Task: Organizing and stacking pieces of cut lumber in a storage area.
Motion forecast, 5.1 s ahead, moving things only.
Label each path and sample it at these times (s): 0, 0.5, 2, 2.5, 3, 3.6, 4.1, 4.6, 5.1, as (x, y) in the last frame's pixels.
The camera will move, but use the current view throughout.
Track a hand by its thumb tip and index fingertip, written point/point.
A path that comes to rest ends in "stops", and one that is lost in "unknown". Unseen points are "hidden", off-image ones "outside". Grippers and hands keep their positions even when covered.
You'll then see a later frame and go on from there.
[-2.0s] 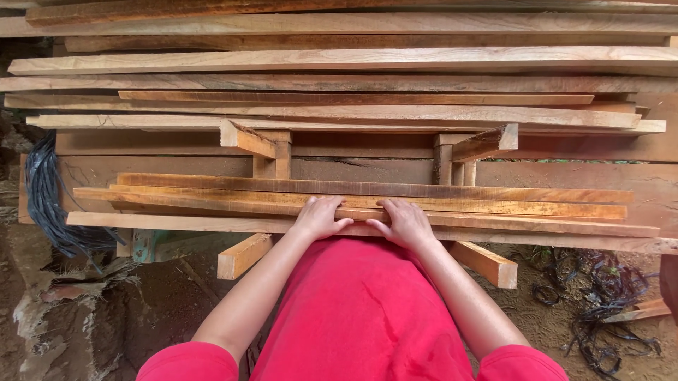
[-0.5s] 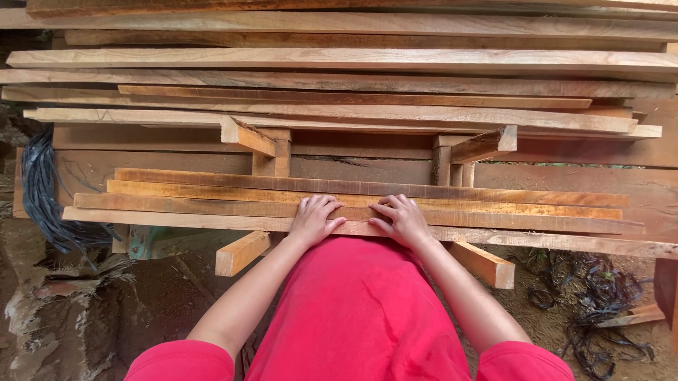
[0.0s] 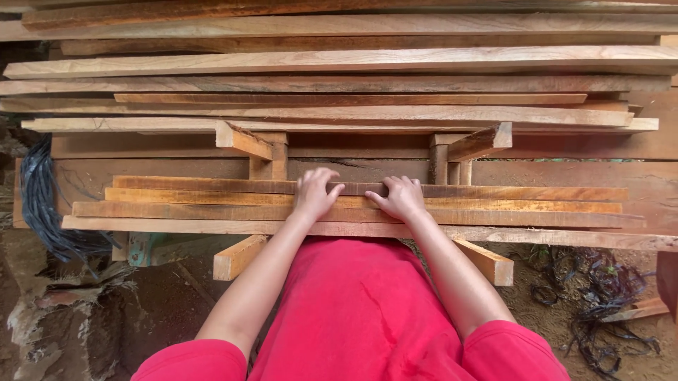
long pale wooden plank: (355, 58) (355, 58) (363, 61) (367, 73) (364, 71) (375, 110) (370, 146) (367, 154) (370, 168)
left hand: (342, 187)/(340, 177) (345, 199)/(331, 177) (330, 63)/(336, 55) (327, 82)/(328, 71) (326, 84)/(325, 67) (324, 132)/(324, 116) (333, 160)/(328, 147) (331, 161)/(332, 152) (345, 163)/(332, 169)
right hand: (370, 194)/(382, 186) (366, 194)/(381, 188) (422, 81)/(430, 56) (420, 90)/(428, 71) (419, 78)/(422, 65) (433, 127)/(452, 123) (409, 159)/(416, 143) (397, 163)/(401, 158) (389, 168)/(402, 172)

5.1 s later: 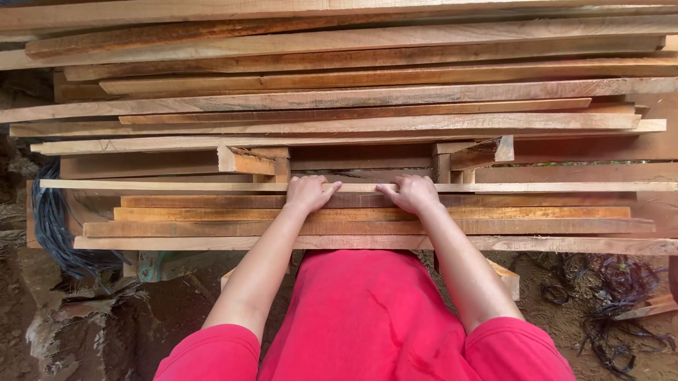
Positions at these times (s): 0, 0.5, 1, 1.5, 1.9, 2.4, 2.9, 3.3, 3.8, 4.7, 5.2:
long pale wooden plank: (362, 187) (359, 189) (356, 190) (351, 204) (352, 211) (350, 209) (351, 208) stops
left hand: (337, 183)/(325, 189) (337, 193)/(325, 185) (340, 204)/(324, 181) (339, 210)/(323, 199) (333, 219)/(326, 207) (333, 216)/(330, 209) (335, 218)/(335, 197) (340, 222)/(335, 203) (348, 217)/(339, 203) (347, 204)/(339, 204) (350, 203)/(339, 201)
right hand: (381, 187)/(395, 189) (375, 192)/(388, 184) (357, 198)/(366, 182) (362, 213)/(362, 196) (363, 217)/(363, 206) (362, 212)/(365, 209) (359, 220)/(358, 199) (356, 217)/(355, 204) (354, 201)/(357, 185) (348, 195)/(366, 201) (351, 193)/(370, 198)

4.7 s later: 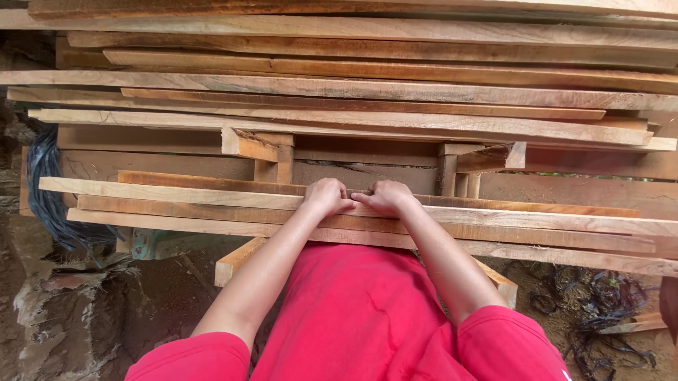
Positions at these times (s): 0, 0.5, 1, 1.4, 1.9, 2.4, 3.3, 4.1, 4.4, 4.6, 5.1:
long cream and peach wooden plank: hidden hidden hidden hidden outside outside (382, 99) (368, 177) (369, 173) (369, 176) (368, 185)
left hand: (352, 205)/(344, 204) (355, 204)/(344, 201) (354, 219)/(344, 200) (356, 203)/(339, 189) (365, 184)/(353, 175) (343, 9)/outside (353, 113)/(344, 85) (348, 188)/(340, 175) (348, 181)/(342, 168) (351, 182)/(341, 169) (347, 185)/(339, 177)
right hand: (354, 196)/(371, 203) (357, 194)/(376, 200) (355, 194)/(373, 200) (356, 193)/(373, 198) (391, 120)/(397, 120) (424, 10)/outside (421, 129)/(433, 118) (395, 193)/(406, 181) (389, 186)/(400, 176) (388, 188)/(403, 175) (385, 188)/(402, 186)

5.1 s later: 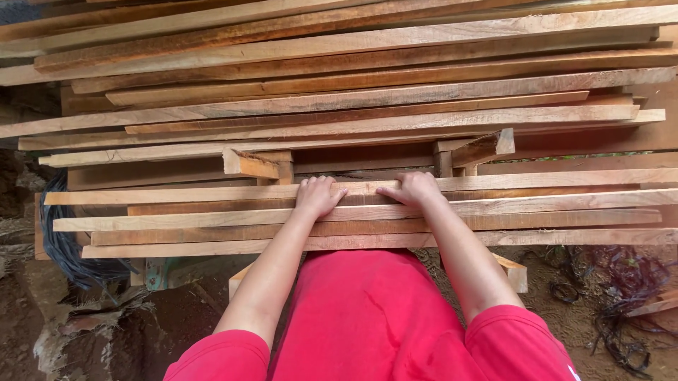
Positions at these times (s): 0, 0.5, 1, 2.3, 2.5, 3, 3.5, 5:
long cream and peach wooden plank: (362, 188) (357, 192) (361, 194) (354, 197) (352, 200) (355, 193) (352, 199) (347, 197)
left hand: (343, 191)/(334, 184) (345, 192)/(332, 188) (344, 196)/(332, 183) (341, 199)/(334, 195) (337, 204)/(335, 193) (340, 202)/(336, 186) (346, 203)/(333, 196) (347, 218)/(333, 197)
right hand: (379, 190)/(397, 186) (381, 190)/(399, 189) (381, 196)/(394, 185) (375, 201)/(381, 191) (373, 206)/(377, 192) (369, 201)/(375, 185) (366, 202)/(373, 191) (360, 206)/(366, 183)

